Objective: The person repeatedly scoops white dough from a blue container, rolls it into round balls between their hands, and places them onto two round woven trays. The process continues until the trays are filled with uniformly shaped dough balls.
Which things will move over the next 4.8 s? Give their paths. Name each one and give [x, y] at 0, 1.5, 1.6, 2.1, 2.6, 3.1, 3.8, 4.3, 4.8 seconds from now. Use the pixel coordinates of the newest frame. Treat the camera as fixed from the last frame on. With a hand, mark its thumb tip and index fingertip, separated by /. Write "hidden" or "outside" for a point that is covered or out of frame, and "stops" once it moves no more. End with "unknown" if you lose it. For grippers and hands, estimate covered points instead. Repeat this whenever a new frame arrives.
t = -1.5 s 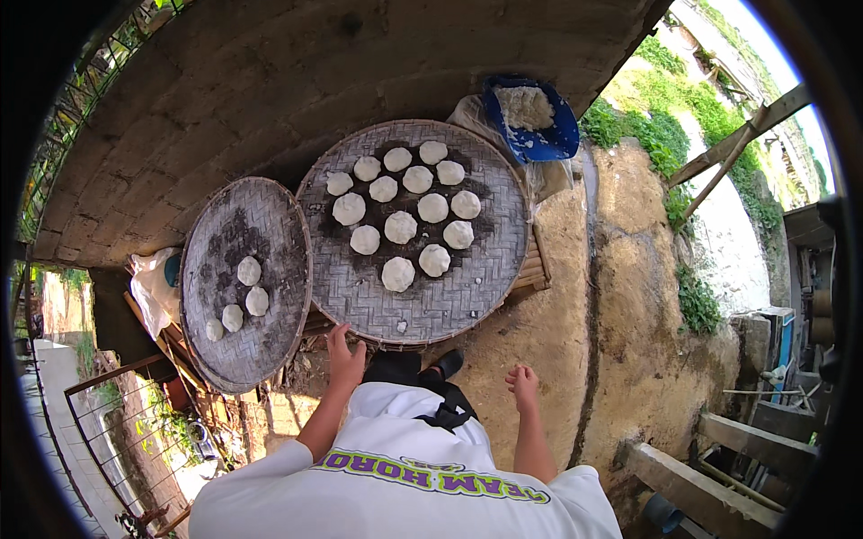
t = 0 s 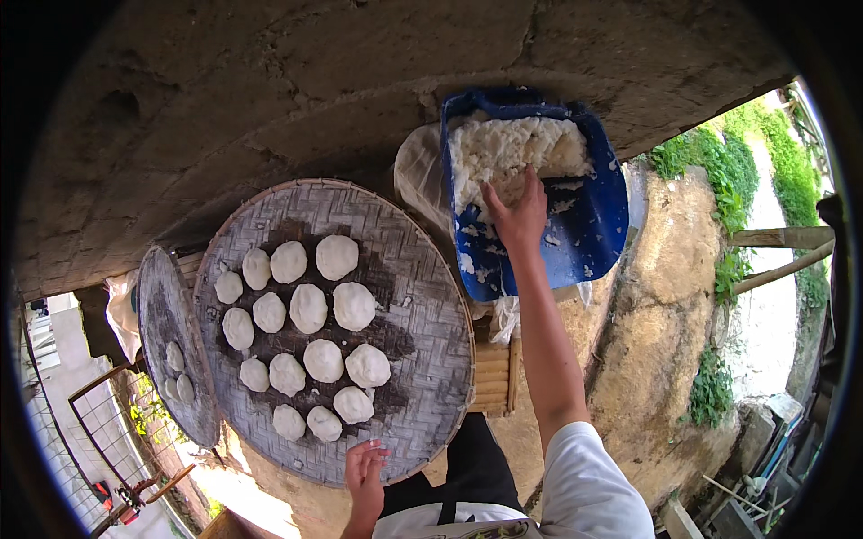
white dough ball: [508, 191] [500, 275] [500, 268] [555, 236] [574, 261] [467, 537] outside outside [162, 501]
left hand: [377, 457]/[371, 444] [477, 242]/[494, 236] [480, 238]/[498, 230] [540, 202]/[550, 200] [551, 217]/[570, 215] [434, 534]/[455, 468] outside [190, 534]/[195, 526] [141, 480]/[145, 459]
right hand: [495, 187]/[530, 169] [507, 221]/[504, 203] [539, 201]/[541, 195] [590, 207]/[563, 196] [630, 258]/[626, 222] [525, 515]/[487, 460] outside outside/[194, 536] [156, 481]/[152, 467]

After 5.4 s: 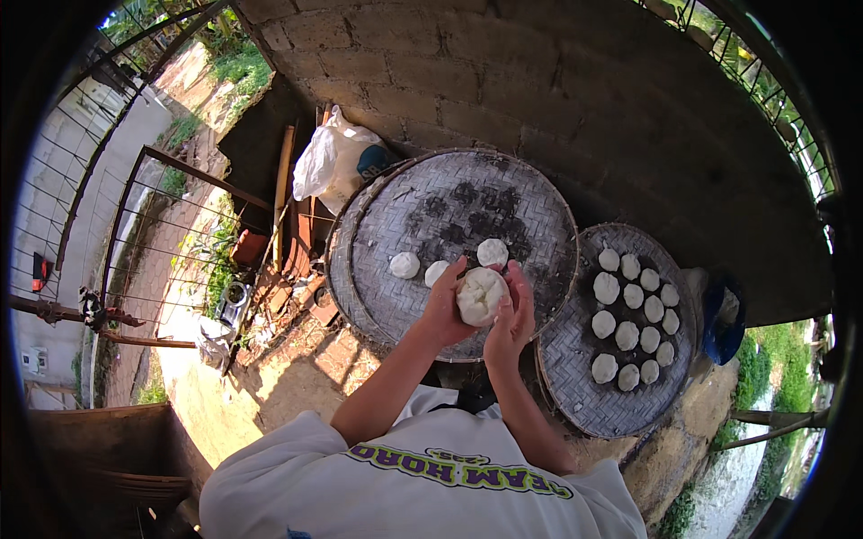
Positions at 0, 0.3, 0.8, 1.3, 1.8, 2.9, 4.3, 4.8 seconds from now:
white dough ball: [481, 296] [454, 262] [457, 241] [457, 240] [447, 237] stops
white dough ball: hidden hidden hidden hidden hidden hidden [723, 318] [732, 352]
left hand: [463, 259]/[496, 265] [450, 237]/[456, 245] [454, 226]/[455, 225] [455, 244]/[454, 223] [485, 380]/[490, 363] [572, 411]/[565, 401] [681, 350]/[676, 345] [737, 328]/[736, 329]
right hand: [512, 293]/[515, 268] [479, 263]/[474, 253] [480, 249]/[480, 250] [533, 414]/[522, 405] [581, 492]/[576, 485] [711, 300]/[721, 289] [732, 320]/[729, 309] [746, 339]/[738, 331]

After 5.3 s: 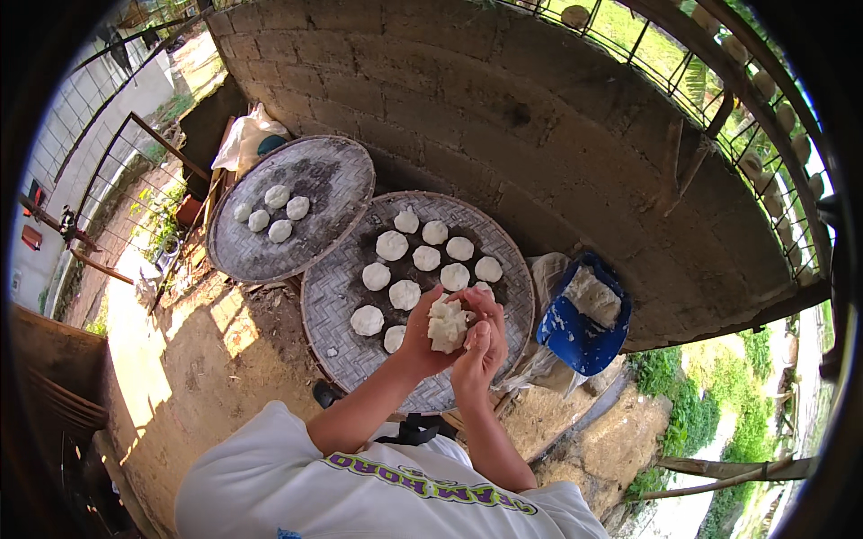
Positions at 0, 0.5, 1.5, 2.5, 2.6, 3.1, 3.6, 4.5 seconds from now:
white dough ball: [448, 325] [248, 307] [208, 220] [215, 179] [216, 170] [210, 160] [206, 158] [214, 168]
left hand: [438, 287]/[466, 291] [222, 288]/[243, 270] [185, 201]/[202, 192] [226, 150]/[246, 156] [213, 144]/[234, 141] [220, 136]/[240, 141] [231, 139]/[236, 147] [220, 141]/[235, 149]
right hand: [473, 312]/[465, 321] [265, 292]/[262, 278] [229, 203]/[218, 198] [226, 161]/[235, 154] [233, 164]/[242, 159] [217, 154]/[230, 146] [201, 142]/[217, 136] [225, 161]/[230, 155]

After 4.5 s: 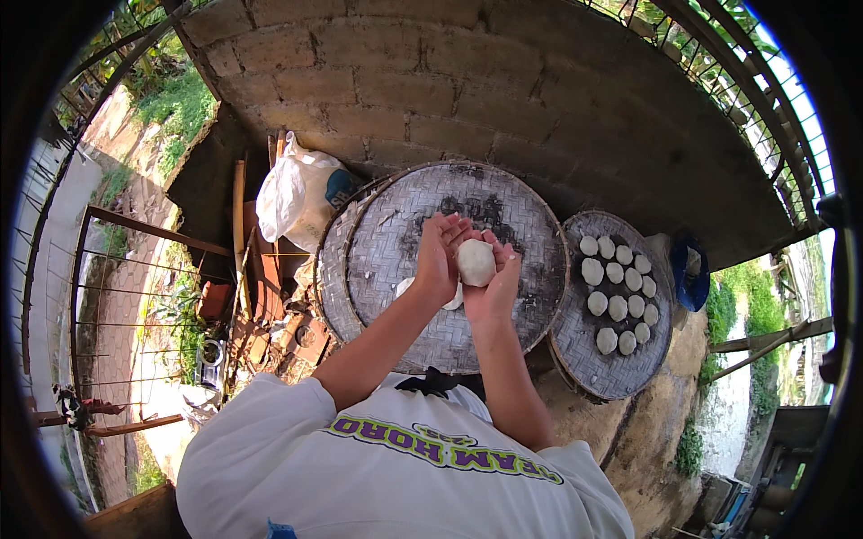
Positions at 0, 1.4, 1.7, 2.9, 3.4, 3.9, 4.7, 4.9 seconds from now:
white dough ball: [475, 263] [414, 271] [414, 253] stops
left hand: [439, 212]/[466, 221] [403, 261]/[408, 264] [410, 251]/[405, 241] [558, 375]/[555, 372] [628, 340]/[628, 339] [641, 363]/[638, 362] [656, 352]/[652, 351] [668, 332]/[666, 331]
right hand: [502, 249]/[485, 235] [423, 260]/[416, 263] [461, 266]/[453, 270] [610, 445]/[607, 445] [654, 383]/[649, 382] [686, 265]/[689, 257] [671, 269]/[677, 261] [665, 277]/[667, 267]

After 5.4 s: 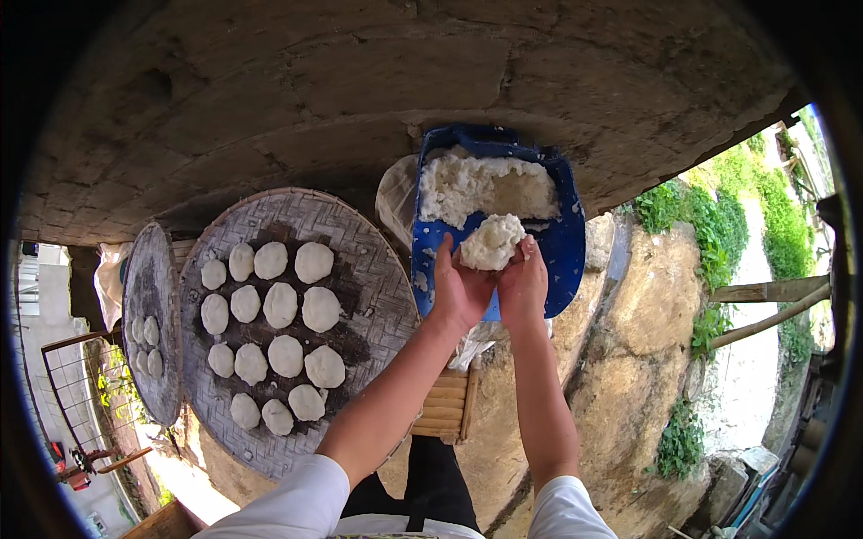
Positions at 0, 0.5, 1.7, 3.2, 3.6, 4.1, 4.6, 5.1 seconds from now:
white dough ball: [492, 243] [501, 235] [494, 250] [188, 518] [150, 482] [127, 439] [112, 376] [137, 338]
left hand: [456, 241]/[475, 238] [477, 200]/[484, 195] [486, 192]/[512, 200] [159, 501]/[168, 488] [124, 472]/[134, 457] [101, 409]/[109, 404] [93, 350]/[107, 342] [125, 325]/[133, 319]
right hand: [533, 237]/[516, 229] [529, 225]/[511, 208] [547, 249]/[523, 222] [183, 524]/[176, 504] [148, 486]/[141, 465] [112, 425]/[113, 410] [100, 356]/[106, 349] [136, 329]/[142, 320]

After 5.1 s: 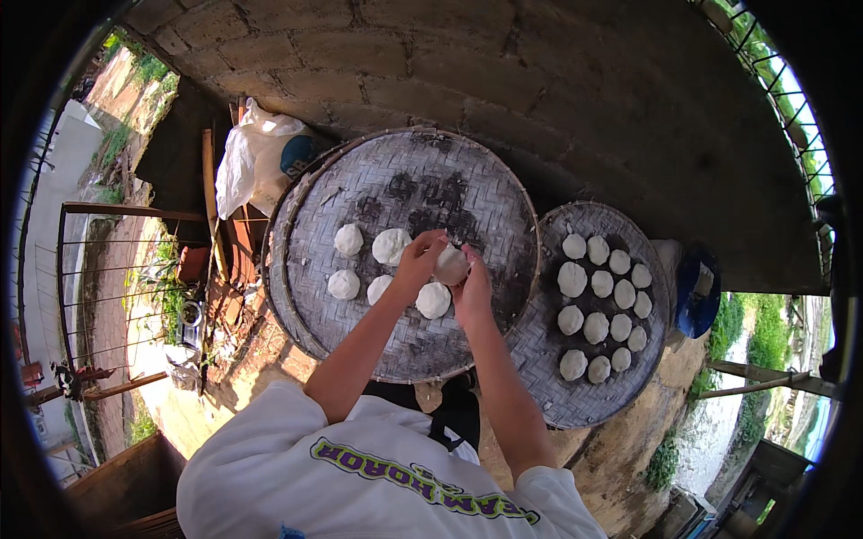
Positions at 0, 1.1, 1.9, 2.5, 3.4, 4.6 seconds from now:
white dough ball: [450, 264] [449, 216] stops
white dough ball: hidden hidden hidden hidden [683, 291] [707, 310]
left hand: [446, 241]/[449, 237] [494, 334]/[493, 321] [594, 350]/[592, 348] [617, 375]/[615, 373] [675, 332]/[674, 329] [716, 286]/[711, 282]
right hand: [474, 256]/[463, 245] [556, 427]/[547, 419] [661, 383]/[657, 377] [686, 284]/[692, 279] [695, 287]/[686, 280] [719, 313]/[715, 300]

